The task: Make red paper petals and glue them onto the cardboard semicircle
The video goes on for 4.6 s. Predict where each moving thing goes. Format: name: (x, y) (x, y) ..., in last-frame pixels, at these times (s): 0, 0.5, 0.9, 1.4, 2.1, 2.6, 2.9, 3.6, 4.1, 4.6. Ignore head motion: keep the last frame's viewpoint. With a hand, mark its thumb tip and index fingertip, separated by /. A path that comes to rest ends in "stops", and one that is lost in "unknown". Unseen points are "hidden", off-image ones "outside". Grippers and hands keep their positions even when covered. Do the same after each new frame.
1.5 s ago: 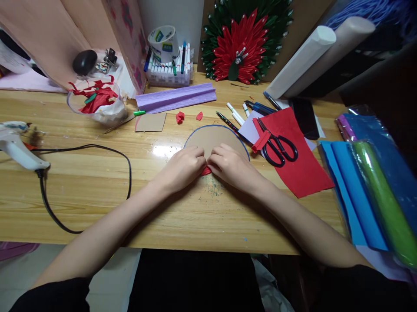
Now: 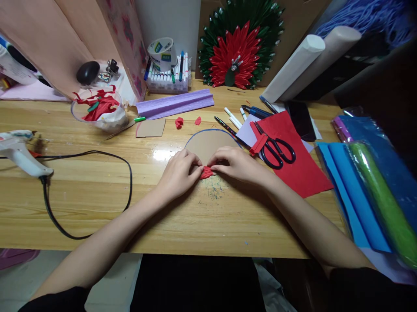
left hand: (202, 167)/(201, 168) (208, 170)/(208, 169) (210, 171)/(206, 172) (202, 168)/(206, 168) (204, 171)/(208, 167) (206, 171)/(210, 167) (205, 167)/(208, 168) (206, 167)/(207, 167) (209, 172)/(204, 167) (207, 170)/(207, 169)

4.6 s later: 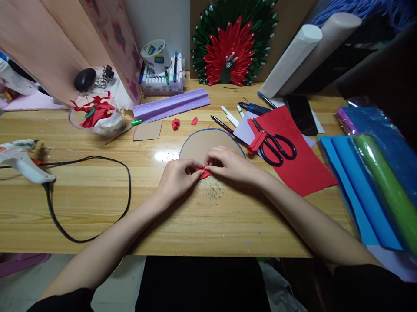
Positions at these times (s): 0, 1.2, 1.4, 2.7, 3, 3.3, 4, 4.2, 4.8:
left hand: (204, 171)/(205, 170) (201, 170)/(201, 171) (201, 171)/(201, 171) (200, 171)/(199, 172) (200, 172)/(199, 173) (199, 170)/(194, 173) (195, 168)/(192, 172) (200, 171)/(199, 169) (201, 171)/(198, 173)

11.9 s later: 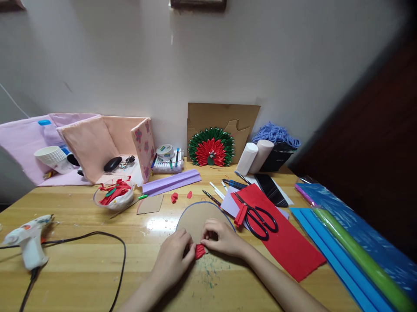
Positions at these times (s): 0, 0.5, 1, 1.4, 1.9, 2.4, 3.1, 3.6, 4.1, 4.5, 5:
pleated red paper petal: (199, 250) (199, 251) (199, 251) (201, 249) (204, 247) (204, 249) (206, 249) (203, 231) (119, 188) hidden hidden
left hand: (193, 243)/(191, 252) (177, 227)/(174, 220) (194, 243)/(190, 232) (205, 255)/(197, 250) (204, 249)/(200, 251) (205, 249)/(197, 252) (211, 258)/(201, 250) (205, 238)/(208, 246) (115, 193)/(118, 185) (162, 207)/(164, 204) (202, 262)/(203, 233)
right hand: (204, 242)/(204, 243) (206, 232)/(207, 234) (204, 230)/(205, 231) (205, 231)/(205, 233) (204, 233)/(204, 235) (203, 224)/(202, 227) (203, 226)/(203, 229) (203, 227)/(202, 230) (200, 228)/(200, 231) (210, 242)/(209, 240) (205, 253)/(203, 255)

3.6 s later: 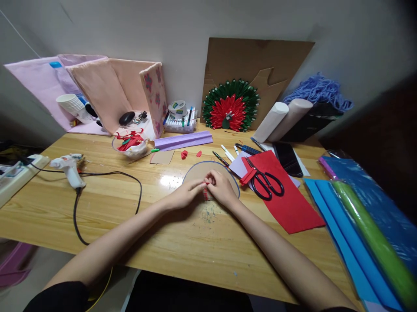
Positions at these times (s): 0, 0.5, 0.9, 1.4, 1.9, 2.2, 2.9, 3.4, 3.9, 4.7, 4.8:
pleated red paper petal: (207, 181) (130, 137) hidden hidden hidden hidden hidden hidden hidden hidden hidden
left hand: (208, 186)/(210, 193) (126, 141)/(129, 135) (169, 156)/(172, 154) (202, 204)/(206, 183) (202, 204)/(206, 184) (202, 203)/(206, 185) (202, 203)/(206, 184) (202, 204)/(206, 185) (202, 204)/(206, 185) (204, 201)/(210, 187) (204, 201)/(210, 187)
right hand: (207, 180)/(206, 182) (204, 180)/(204, 183) (212, 191)/(211, 189) (206, 198)/(204, 199) (206, 197)/(206, 201) (206, 196)/(206, 202) (207, 197)/(208, 201) (207, 198)/(208, 200) (209, 199)/(207, 200) (207, 203)/(208, 207) (208, 203)/(208, 207)

